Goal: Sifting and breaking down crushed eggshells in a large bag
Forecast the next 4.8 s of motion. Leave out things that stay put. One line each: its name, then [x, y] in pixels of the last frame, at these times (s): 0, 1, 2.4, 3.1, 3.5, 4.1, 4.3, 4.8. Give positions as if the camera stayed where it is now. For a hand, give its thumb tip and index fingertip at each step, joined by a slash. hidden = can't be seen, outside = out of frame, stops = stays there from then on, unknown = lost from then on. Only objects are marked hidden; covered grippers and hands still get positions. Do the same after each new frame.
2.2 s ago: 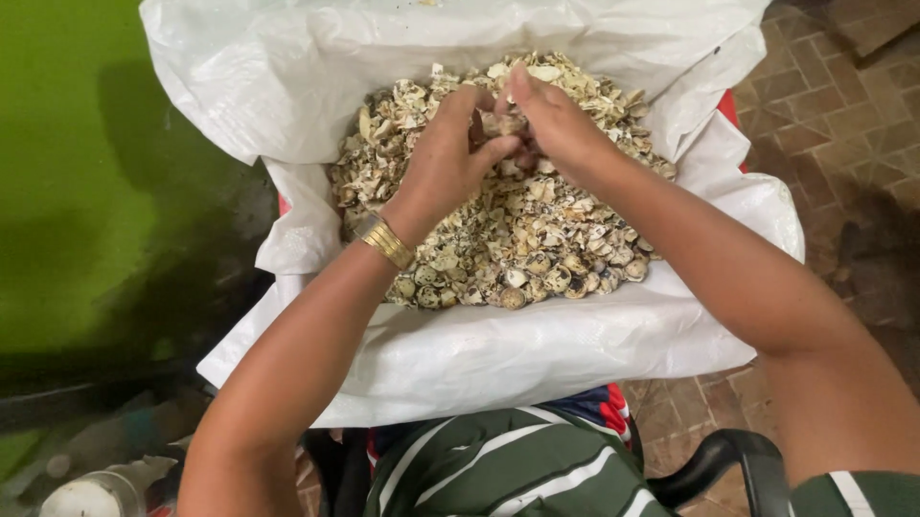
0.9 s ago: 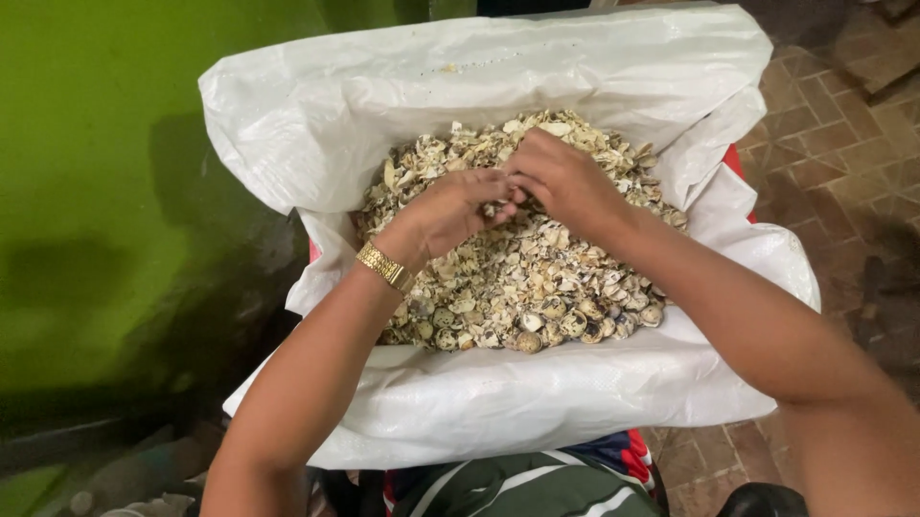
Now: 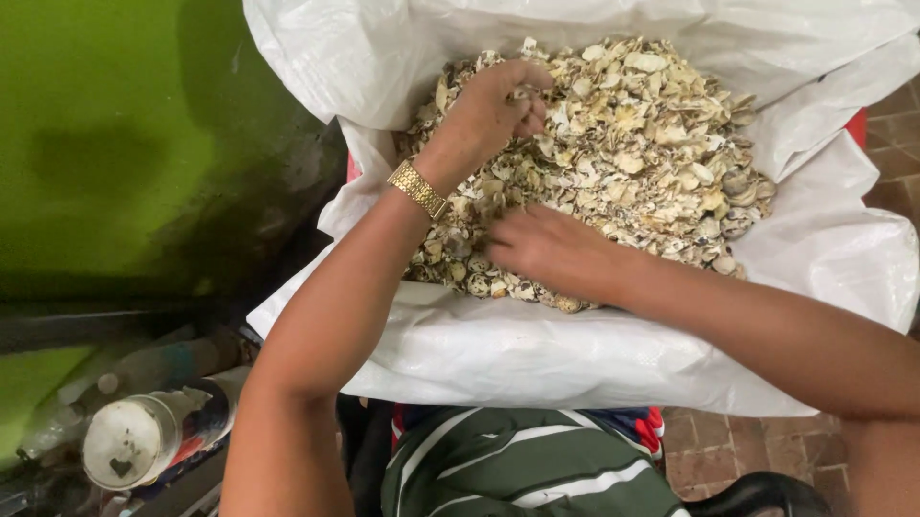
left hand: [529, 101]/[553, 99] [544, 204]/[560, 176] [564, 95]/[507, 107] [541, 54]/[531, 112] [521, 68]/[506, 78] [551, 78]/[545, 46] [607, 145]/[604, 142] [605, 258]/[629, 236]
right hand: [507, 263]/[493, 256] [603, 202]/[641, 175] [630, 101]/[624, 88] [634, 95]/[652, 119] [603, 188]/[586, 184] [637, 108]/[611, 112] [702, 101]/[704, 102] [661, 154]/[678, 120]

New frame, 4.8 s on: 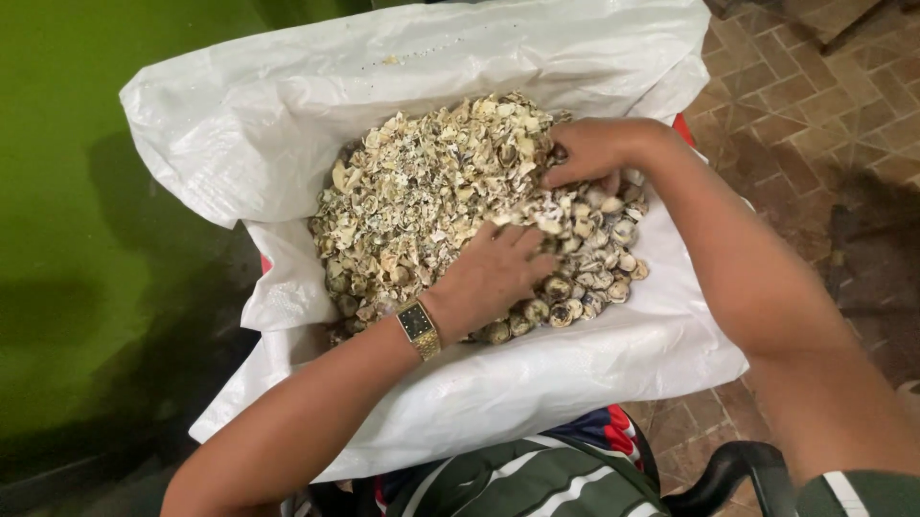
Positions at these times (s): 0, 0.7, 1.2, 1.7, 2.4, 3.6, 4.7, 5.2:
pile of crushed speckled eggshells: [477, 213] [476, 215] [482, 237] [482, 237] [482, 237] [482, 228] [484, 224] [486, 231]
left hand: [526, 289]/[541, 266] [513, 268]/[522, 243] [492, 201]/[473, 152] [470, 175]/[466, 177] [457, 162]/[470, 184] [449, 177]/[449, 165] [470, 197]/[467, 186] [466, 170]/[458, 155]
right hand: [544, 191]/[554, 158] [547, 255]/[555, 237] [489, 166]/[495, 170] [475, 165]/[483, 189] [468, 172]/[472, 174] [581, 148]/[578, 158] [514, 178]/[504, 162] [489, 181]/[510, 185]

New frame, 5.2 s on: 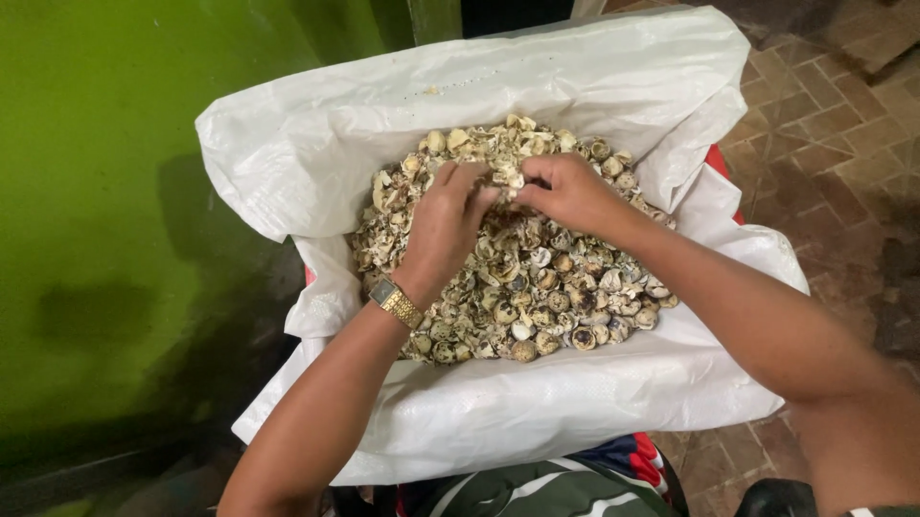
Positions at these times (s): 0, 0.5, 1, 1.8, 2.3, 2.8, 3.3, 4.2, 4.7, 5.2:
left hand: [494, 191]/[487, 177] [495, 201]/[485, 215] [493, 185]/[510, 194] [491, 178]/[497, 198] [506, 189]/[517, 211] [498, 180]/[507, 209] [491, 181]/[496, 211] [482, 190]/[461, 200] [473, 180]/[465, 188] [450, 167]/[464, 170]
right hand: [516, 202]/[536, 206] [522, 189]/[508, 183] [510, 180]/[502, 180] [499, 190]/[490, 164] [504, 187]/[514, 198] [497, 189]/[492, 181] [501, 196]/[508, 201] [544, 146]/[562, 164] [538, 156]/[537, 149] [546, 153]/[533, 157]

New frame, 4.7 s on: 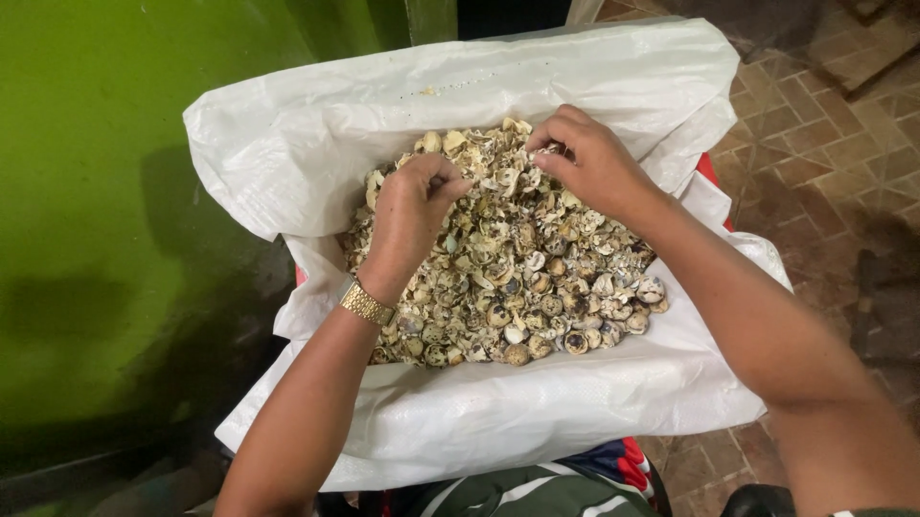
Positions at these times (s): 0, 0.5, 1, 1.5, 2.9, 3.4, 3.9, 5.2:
left hand: [468, 182]/[459, 191] [445, 169]/[459, 173] [446, 177]/[451, 168] [448, 166]/[435, 200] [444, 171]/[436, 183] [507, 207]/[501, 192] [510, 198]/[505, 190] [508, 216]/[494, 192]
right hand: [533, 161]/[532, 154] [541, 157]/[528, 162] [537, 157]/[535, 165] [513, 209]/[509, 210] [535, 185]/[528, 176] [516, 192]/[507, 194] [511, 197]/[508, 213] [499, 194]/[495, 208]

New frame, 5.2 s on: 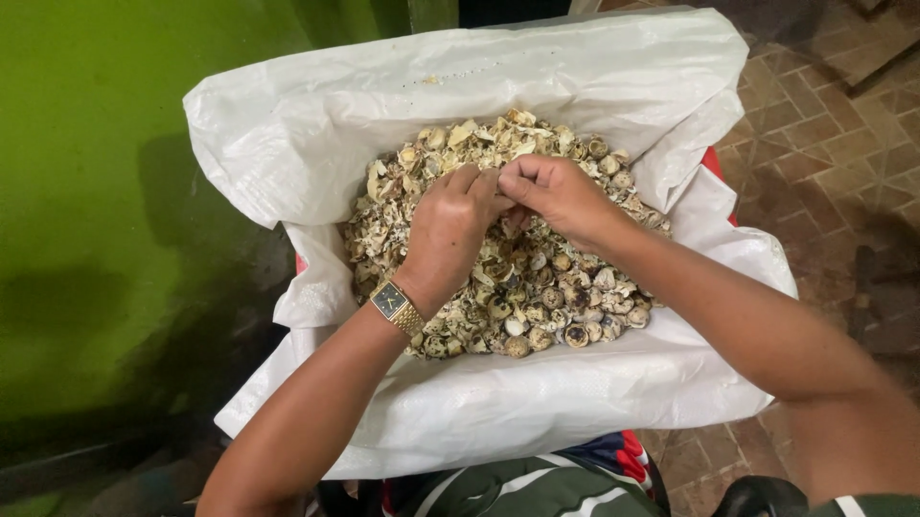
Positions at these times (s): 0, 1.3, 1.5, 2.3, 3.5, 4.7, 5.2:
left hand: [510, 206]/[496, 182] [493, 186]/[504, 216] [493, 175]/[503, 213] [482, 173]/[495, 197] [484, 171]/[491, 193] [483, 168]/[466, 203] [541, 262]/[526, 257]
right hand: [502, 183]/[497, 197] [503, 180]/[501, 183] [494, 189]/[495, 184] [503, 188]/[503, 188] [498, 191]/[498, 185] [498, 272]/[501, 244] [522, 174]/[556, 190]

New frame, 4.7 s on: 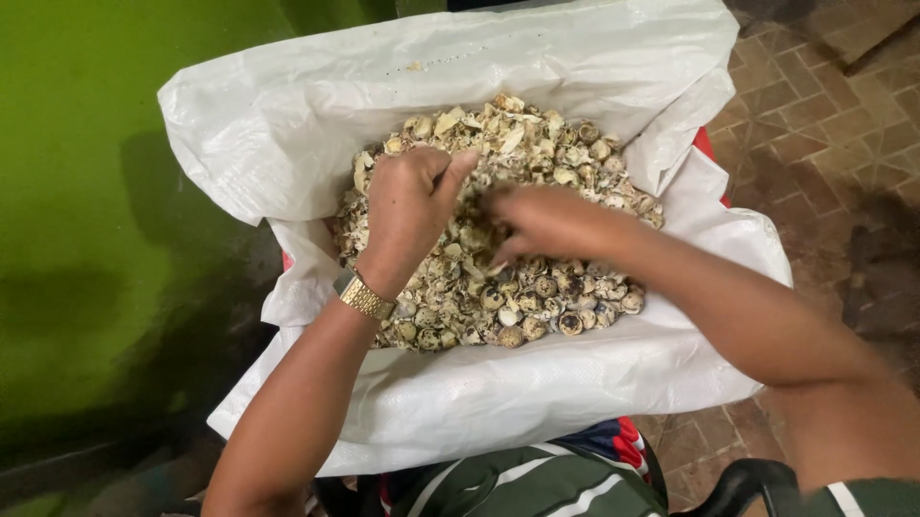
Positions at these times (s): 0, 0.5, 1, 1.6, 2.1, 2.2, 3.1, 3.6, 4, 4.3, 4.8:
left hand: [470, 157]/[454, 192] [533, 250]/[517, 246] [490, 233]/[499, 226] [498, 180]/[492, 161] [464, 174]/[466, 179] [443, 167]/[461, 131] [464, 160]/[455, 195] [462, 184]/[458, 207] [482, 177]/[459, 197] [504, 192]/[495, 148] [495, 191]/[490, 172]
right hand: [490, 262]/[493, 233] [511, 161]/[545, 177] [561, 249]/[564, 241] [507, 177]/[494, 193] [546, 209]/[544, 212] [539, 222]/[551, 219] [531, 252]/[530, 239] [544, 159]/[565, 174] [506, 253]/[508, 245] [523, 166]/[514, 169] [497, 181]/[493, 189]

